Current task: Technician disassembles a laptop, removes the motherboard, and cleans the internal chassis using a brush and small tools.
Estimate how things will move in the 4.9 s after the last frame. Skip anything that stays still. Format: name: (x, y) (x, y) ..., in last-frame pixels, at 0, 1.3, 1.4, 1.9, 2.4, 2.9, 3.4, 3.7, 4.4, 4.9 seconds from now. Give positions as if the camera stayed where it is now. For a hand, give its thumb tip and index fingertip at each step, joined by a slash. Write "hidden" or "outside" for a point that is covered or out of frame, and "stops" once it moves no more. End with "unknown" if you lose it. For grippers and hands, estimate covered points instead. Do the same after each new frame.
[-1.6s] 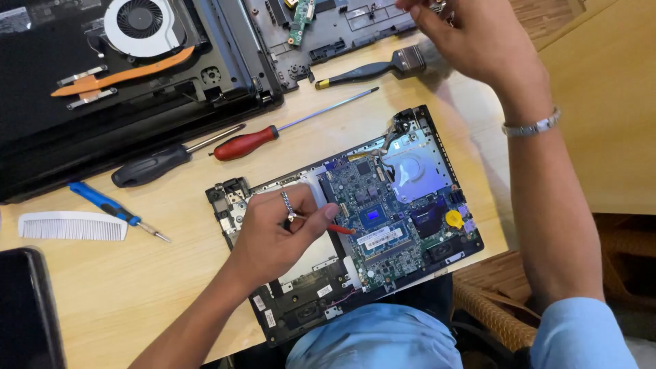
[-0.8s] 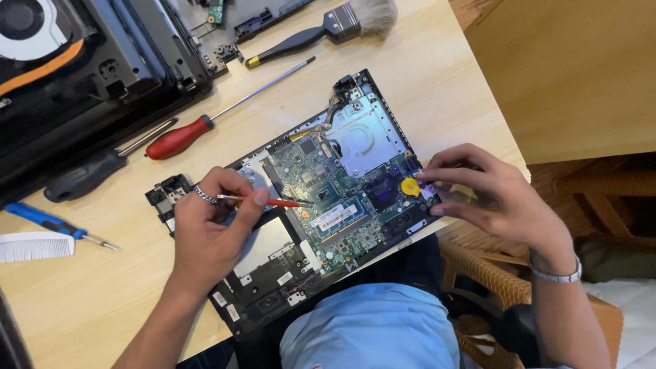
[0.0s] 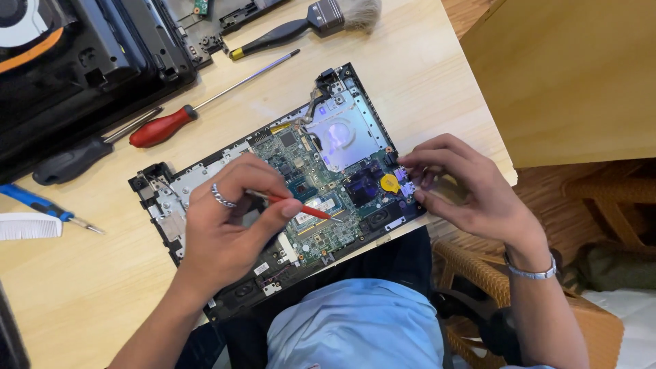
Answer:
left hand: (298, 204)/(287, 199) (368, 246)/(359, 238) (371, 243)/(356, 235) (386, 236)/(372, 244) (395, 241)/(355, 250) (380, 249)/(370, 236) (378, 254)/(375, 238) (373, 247)/(355, 244) (375, 246)/(391, 243) (374, 242)/(364, 234)
right hand: (412, 192)/(401, 163) (413, 178)/(405, 167) (398, 205)/(391, 195) (379, 239)/(385, 239) (366, 250)/(367, 234) (372, 245)/(372, 236) (368, 243)/(366, 236) (360, 250)/(367, 234) (379, 237)/(372, 241) (378, 232)/(368, 219)

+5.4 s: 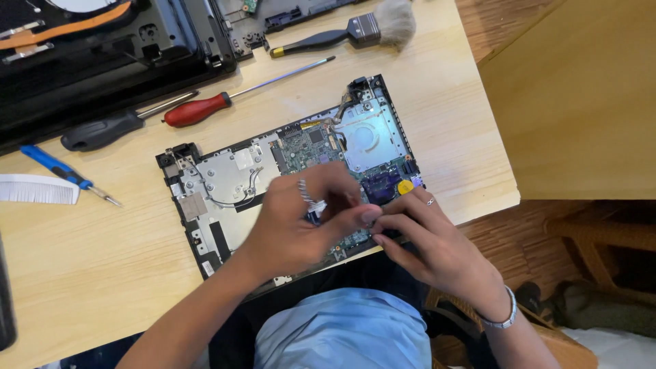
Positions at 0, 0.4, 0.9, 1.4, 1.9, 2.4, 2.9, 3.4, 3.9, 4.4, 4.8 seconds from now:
thin red double-ended pry tool: (351, 199) (276, 189) (273, 187) (273, 182) (284, 201) (296, 221) (277, 196) (277, 193) (275, 194) (273, 196) (268, 196)
green laptop motherboard: (343, 176) (343, 176) (343, 176) (343, 176) (343, 176) (343, 176) (343, 176) (333, 189) stops
left hand: (374, 214)/(356, 211) (281, 174)/(272, 173) (283, 172)/(275, 177) (278, 174)/(275, 171) (307, 239)/(316, 239) (295, 213)/(301, 214) (274, 185)/(281, 190) (274, 178)/(280, 186) stops
right hand: (377, 239)/(376, 228) (405, 118)/(410, 117) outside (373, 18)/(365, 17) (359, 234)/(347, 216) (391, 225)/(384, 201) (414, 217)/(410, 188) (425, 212)/(420, 186) (439, 208)/(419, 188) (433, 214)/(423, 190) (426, 215)/(417, 190)

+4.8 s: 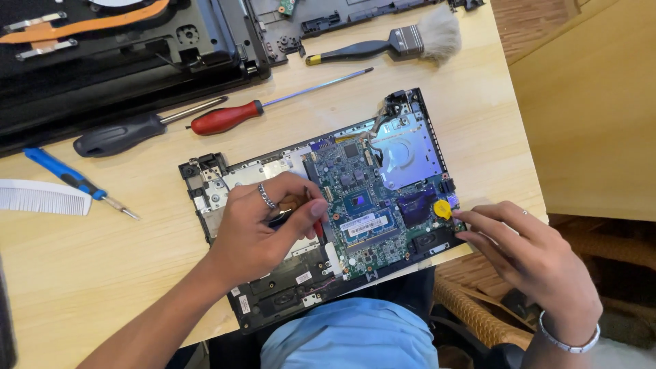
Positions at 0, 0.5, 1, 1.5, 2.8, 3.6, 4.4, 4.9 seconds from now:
thin red double-ended pry tool: (316, 220) (304, 219) (305, 221) (286, 217) (268, 190) (169, 174) (149, 213) (159, 219)
green laptop motherboard: (368, 208) (362, 208) (364, 211) (370, 213) (495, 126) (506, 115) (473, 126) (504, 85)
left hand: (321, 205)/(322, 208) (308, 198)/(312, 205) (312, 195)/(311, 202) (288, 188)/(294, 198) (267, 150)/(271, 171) (206, 160)/(213, 142) (161, 213)/(141, 193) (168, 212)/(147, 185)
right hand: (465, 239)/(458, 213) (474, 235)/(472, 217) (476, 217)/(455, 198) (477, 209)/(463, 216) (551, 168)/(535, 157) (568, 165)/(554, 162) (559, 161)/(546, 153) (596, 120)/(569, 112)

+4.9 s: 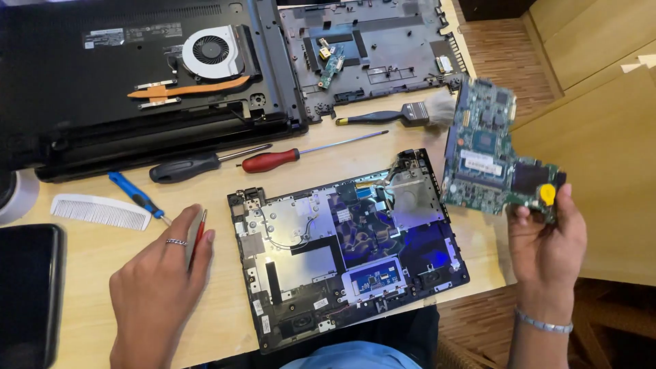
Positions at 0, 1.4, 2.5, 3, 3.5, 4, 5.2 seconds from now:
green laptop motherboard: (489, 153) (391, 26) (390, 57) (390, 57) (390, 57) (390, 57) hidden
black-handled paintbrush: (402, 116) (402, 116) (401, 126) (466, 244) (383, 284) (401, 181) (443, 222)
left hand: (207, 234)/(193, 210) (203, 232)/(189, 207) (208, 233)/(187, 202) (285, 223)/(295, 202) (271, 209)/(282, 195) stops
right hand: (566, 185)/(544, 177) (448, 28)/(446, 30) (399, 135)/(396, 120) (445, 250)/(442, 230) (369, 287)/(369, 279) (409, 203)/(397, 170) (437, 228)/(433, 218)

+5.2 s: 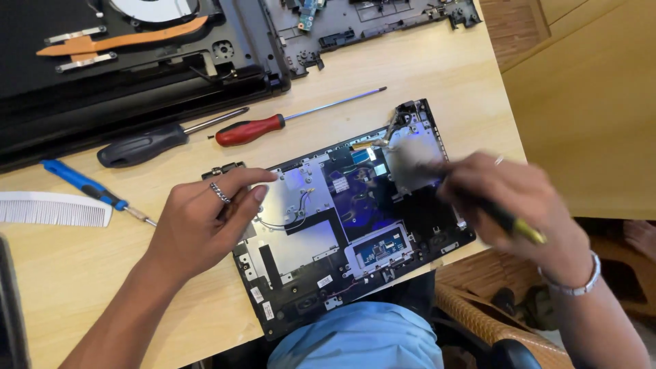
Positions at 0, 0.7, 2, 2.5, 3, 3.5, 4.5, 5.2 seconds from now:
black-handled paintbrush: (457, 189) (453, 167) (470, 161) (483, 150) (497, 163) (487, 162) (482, 167) (258, 180)
left hand: (258, 194)/(271, 178) (260, 193)/(271, 181) (480, 245)/(477, 250) (444, 172)/(458, 187) (461, 169)/(486, 154) (457, 176)/(482, 156) (445, 174)/(472, 161) (303, 209)/(291, 193)
right hand: (452, 196)/(448, 187) (464, 184)/(452, 160) (462, 175)/(469, 150) (493, 178)/(477, 153) (427, 347)/(438, 299) (332, 312)/(334, 308) (391, 317)/(399, 306) (510, 202)/(586, 190)

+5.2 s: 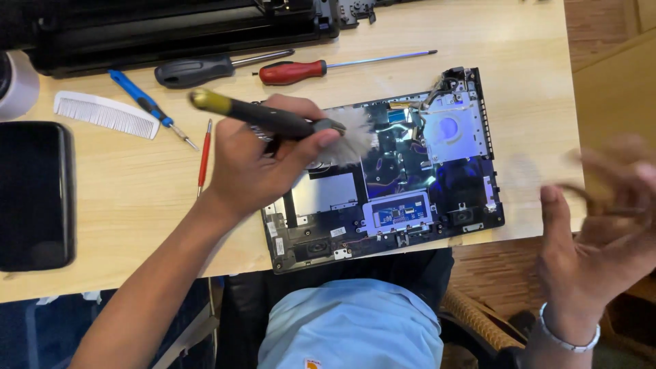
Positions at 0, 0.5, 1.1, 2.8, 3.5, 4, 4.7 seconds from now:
black-handled paintbrush: (292, 125) (351, 198) (501, 155) (463, 217) (472, 229) (528, 161) (542, 75)
left hand: (330, 138)/(321, 123) (360, 205)/(350, 185) (336, 148)/(335, 140) (332, 145)/(331, 142) (319, 120)/(315, 121) stops
right hand: (551, 183)/(644, 168) (365, 199)/(362, 170) (473, 156)/(473, 132) (462, 226)/(455, 211) (470, 228)/(461, 218) (493, 164)/(485, 148) (503, 73)/(508, 63)

